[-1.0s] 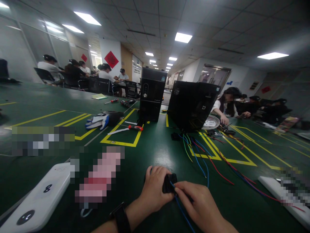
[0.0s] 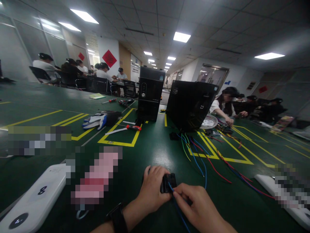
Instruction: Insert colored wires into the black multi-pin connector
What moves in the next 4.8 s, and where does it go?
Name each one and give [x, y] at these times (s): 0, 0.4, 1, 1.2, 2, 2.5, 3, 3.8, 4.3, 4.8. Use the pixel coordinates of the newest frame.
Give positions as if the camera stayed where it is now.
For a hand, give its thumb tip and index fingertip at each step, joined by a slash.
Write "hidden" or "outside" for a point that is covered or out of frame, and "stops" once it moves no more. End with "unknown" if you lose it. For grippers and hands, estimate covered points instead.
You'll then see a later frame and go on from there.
short blue wire piece: [172, 189] [175, 186] [176, 184] [173, 187] [194, 137] hidden hidden hidden hidden hidden
right hand: [176, 193]/[174, 200] [178, 189]/[178, 200] [179, 189]/[180, 200] [178, 193]/[176, 201] [198, 140]/[195, 137] [178, 134]/[179, 132] [179, 136]/[179, 133] [175, 136]/[175, 134] [175, 134]/[176, 132] unknown

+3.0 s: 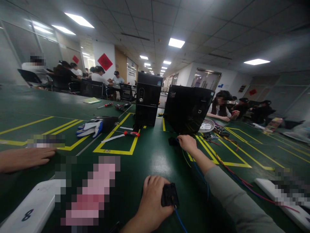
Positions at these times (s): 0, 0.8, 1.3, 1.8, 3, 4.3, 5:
long blue wire: [180, 221] [180, 221] [180, 221] [180, 221] [185, 226] [184, 220] [184, 224]

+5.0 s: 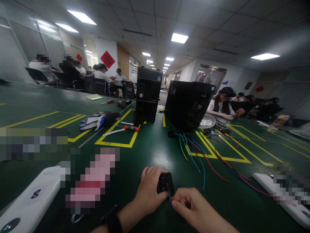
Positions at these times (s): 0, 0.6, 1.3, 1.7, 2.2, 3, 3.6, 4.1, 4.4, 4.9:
long blue wire: [178, 211] [187, 194] [179, 209] [187, 195] [180, 210] [179, 209] [187, 198] [183, 202] [189, 194] [181, 209]
right hand: [173, 202]/[177, 210] [180, 190]/[181, 198] [173, 201]/[173, 207] [181, 193]/[181, 199] [172, 203]/[172, 207] [172, 200]/[175, 211] [179, 194]/[181, 203] [174, 193]/[176, 204] [179, 188]/[178, 195] [174, 202]/[175, 210]

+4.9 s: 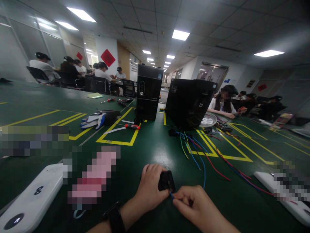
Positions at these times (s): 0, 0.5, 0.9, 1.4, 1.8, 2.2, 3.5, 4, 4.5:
long blue wire: [182, 206] [187, 196] [182, 207] [188, 196] [189, 196] [187, 198] [185, 209] [183, 209] [186, 201]
right hand: [175, 200]/[176, 207] [179, 193]/[179, 201] [177, 201]/[178, 210] [181, 194]/[181, 202] [182, 192]/[182, 199] [178, 192]/[186, 209] [179, 202]/[187, 216] [178, 202]/[185, 219] [178, 194]/[183, 211]

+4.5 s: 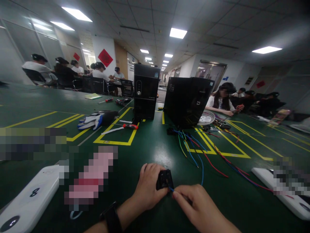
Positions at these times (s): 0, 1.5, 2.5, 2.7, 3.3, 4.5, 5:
long blue wire: [183, 199] [186, 197] [176, 210] [177, 206] stops
right hand: [175, 192]/[180, 209] [181, 194]/[186, 207] [170, 202]/[171, 212] [170, 195]/[174, 211] [173, 196]/[176, 213] [173, 198]/[177, 215] [173, 200]/[180, 216]

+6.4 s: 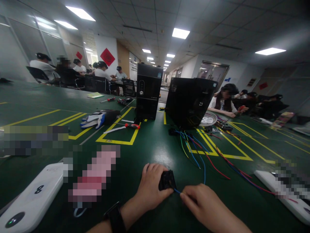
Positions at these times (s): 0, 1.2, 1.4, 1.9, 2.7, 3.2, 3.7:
long blue wire: [188, 197] [189, 195] [185, 200] [188, 197] [186, 202] [191, 204] [206, 192]
right hand: [182, 194]/[187, 206] [180, 190]/[180, 199] [177, 194]/[177, 202] [178, 188]/[177, 198] [174, 188]/[175, 197] [176, 186]/[173, 194] [194, 169]/[188, 169]

